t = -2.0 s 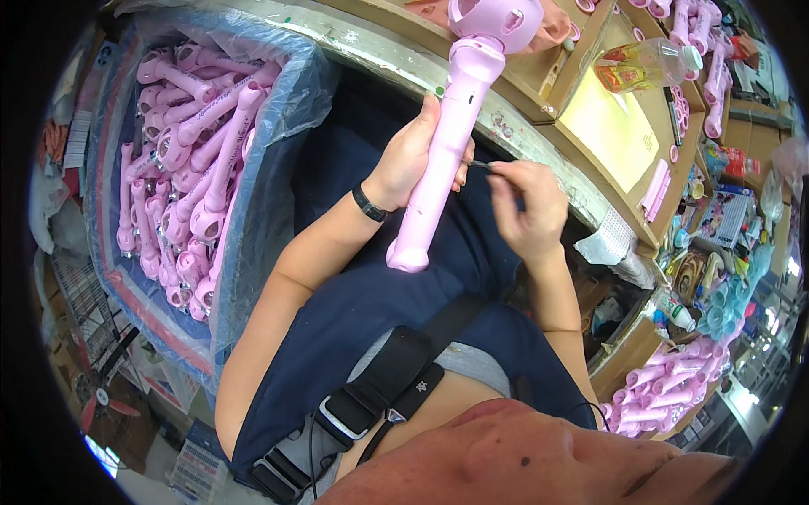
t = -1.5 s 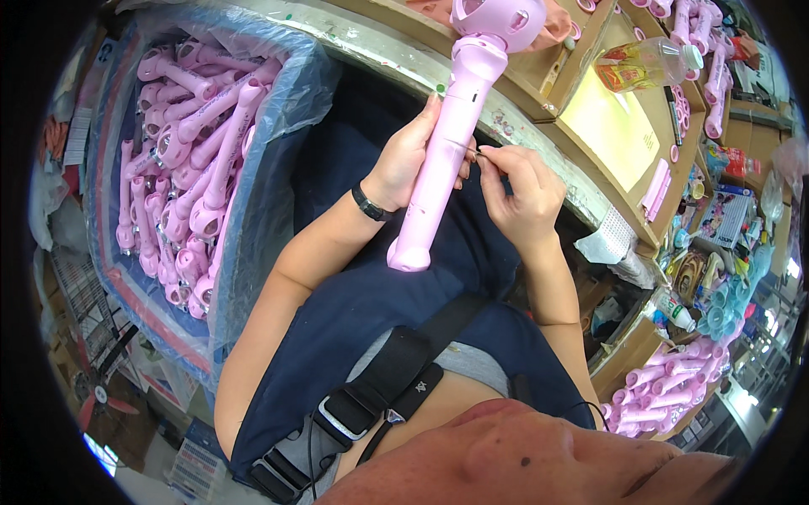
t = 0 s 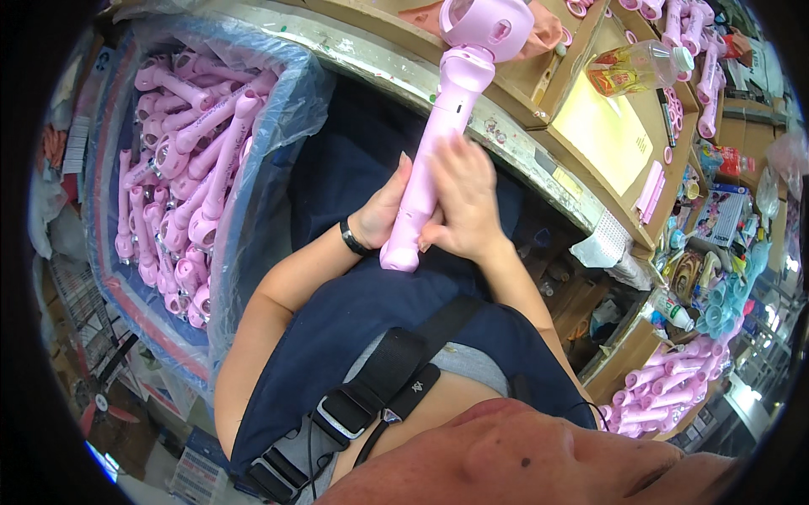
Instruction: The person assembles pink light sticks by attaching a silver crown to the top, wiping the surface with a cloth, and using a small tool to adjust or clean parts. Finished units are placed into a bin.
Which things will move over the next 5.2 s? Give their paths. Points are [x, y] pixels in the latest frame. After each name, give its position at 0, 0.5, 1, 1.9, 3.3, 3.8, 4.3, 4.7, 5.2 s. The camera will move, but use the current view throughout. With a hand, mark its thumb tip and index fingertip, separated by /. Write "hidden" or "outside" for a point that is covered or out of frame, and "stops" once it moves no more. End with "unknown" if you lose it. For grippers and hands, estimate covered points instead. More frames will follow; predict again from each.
pink light stick: [445, 129] [458, 131] [457, 131] [440, 99] [411, 99] [448, 99] stops
small clear-handled screwdriver: hidden hidden hidden hidden hidden [502, 188] [487, 194] [475, 194] [484, 194]
left hand: [395, 155]/[451, 192] [395, 161]/[412, 146] [414, 162]/[431, 155] [395, 138]/[428, 164] [363, 194]/[400, 175] [402, 138]/[441, 158] [405, 140]/[437, 156] [406, 138]/[435, 158] [429, 169]/[439, 148]
right hand: [428, 218]/[453, 148] [462, 149]/[449, 118] [461, 145]/[449, 114] [551, 188]/[561, 169] outside [526, 193]/[529, 185] [506, 191]/[490, 209] [494, 190]/[484, 217] [483, 205]/[487, 190]

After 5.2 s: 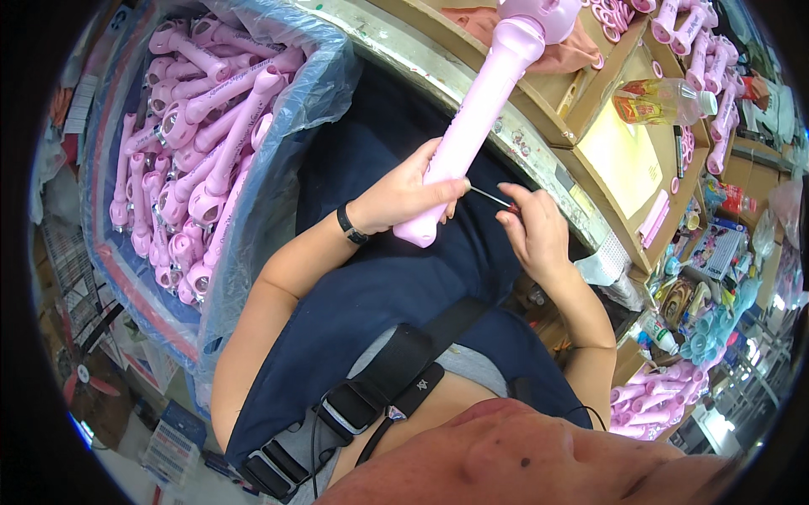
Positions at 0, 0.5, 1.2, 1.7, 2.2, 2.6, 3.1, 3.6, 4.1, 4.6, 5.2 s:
small clear-handled screwdriver: [503, 203] [504, 206] [492, 218] stops
yellow toothbrush: [569, 91] [569, 91] [569, 91] [593, 87] [625, 84] [657, 82] [478, 181] [493, 165] [482, 177] [496, 161] [551, 118]
left hand: [456, 174]/[464, 153] [465, 200]/[470, 151] [401, 140]/[494, 181] [400, 133]/[493, 171] unknown
right hand: [500, 214]/[506, 199] [501, 212]/[513, 202] [543, 179]/[546, 166] [576, 75]/[591, 75] [549, 58]/[572, 62] [625, 106]/[628, 89] [498, 187]/[483, 173] [499, 181]/[492, 167] [496, 186]/[488, 173] [502, 182]/[497, 170] [555, 135]/[553, 123]

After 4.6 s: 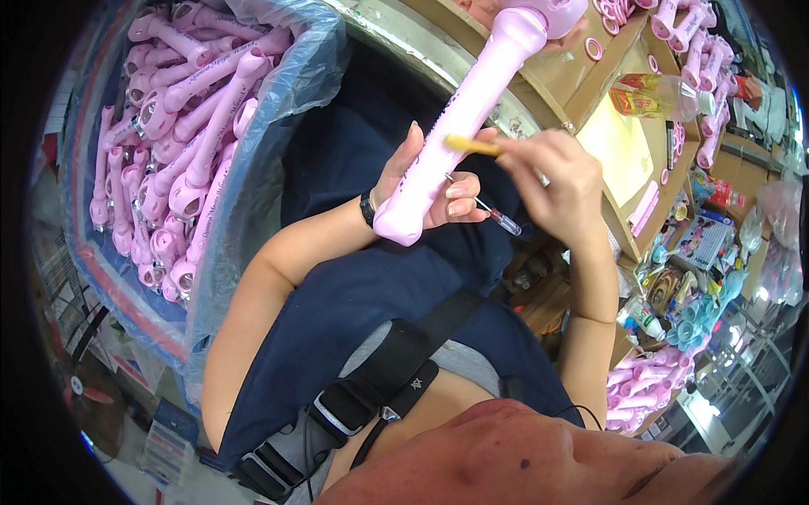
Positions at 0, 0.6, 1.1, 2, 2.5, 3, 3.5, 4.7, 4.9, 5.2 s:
yellow toothbrush: [498, 150] [556, 108] [504, 142] [498, 139] [504, 131] [491, 153] [478, 166] [612, 135] [536, 203] [535, 234]
left hand: [405, 116]/[493, 137] [407, 116]/[495, 136] [409, 119]/[493, 139] [412, 118]/[493, 141] [415, 122]/[494, 147] [418, 122]/[490, 154] [417, 122]/[492, 150] [413, 127]/[490, 152] [413, 132]/[487, 158] [413, 137]/[472, 162]
right hand: [502, 171]/[498, 159] [557, 125]/[555, 113] [513, 158]/[503, 140] [508, 159]/[491, 148] [524, 137]/[504, 127] [522, 145]/[500, 141] [519, 149]/[496, 143] [576, 134]/[577, 111] [505, 222]/[514, 177] [499, 226]/[506, 213]

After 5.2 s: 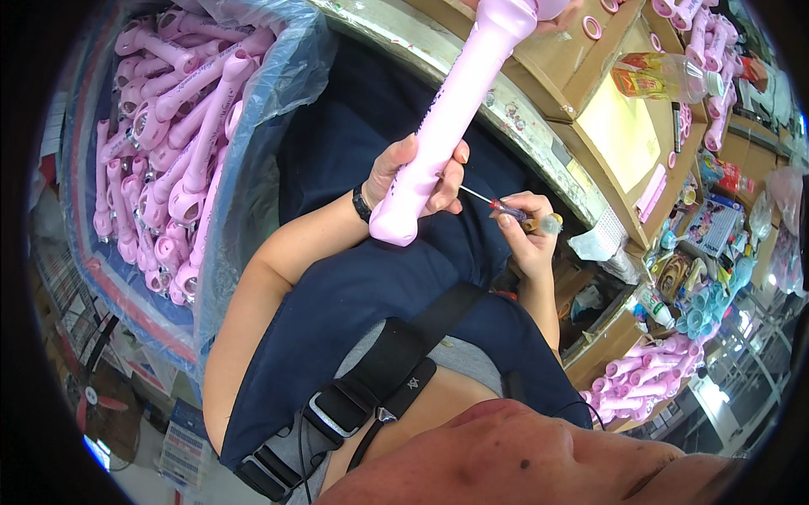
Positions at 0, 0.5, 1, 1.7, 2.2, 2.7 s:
yellow toothbrush: [536, 225] [529, 231] [526, 238] [565, 186] [476, 145] [452, 176]
left hand: [401, 129]/[466, 152] [400, 129]/[460, 152] [396, 117]/[483, 148] stops
right hand: [499, 217]/[506, 202] [497, 217]/[506, 204] [491, 216]/[506, 204] [572, 189]/[548, 174] [485, 170]/[469, 157] [483, 172]/[468, 164]

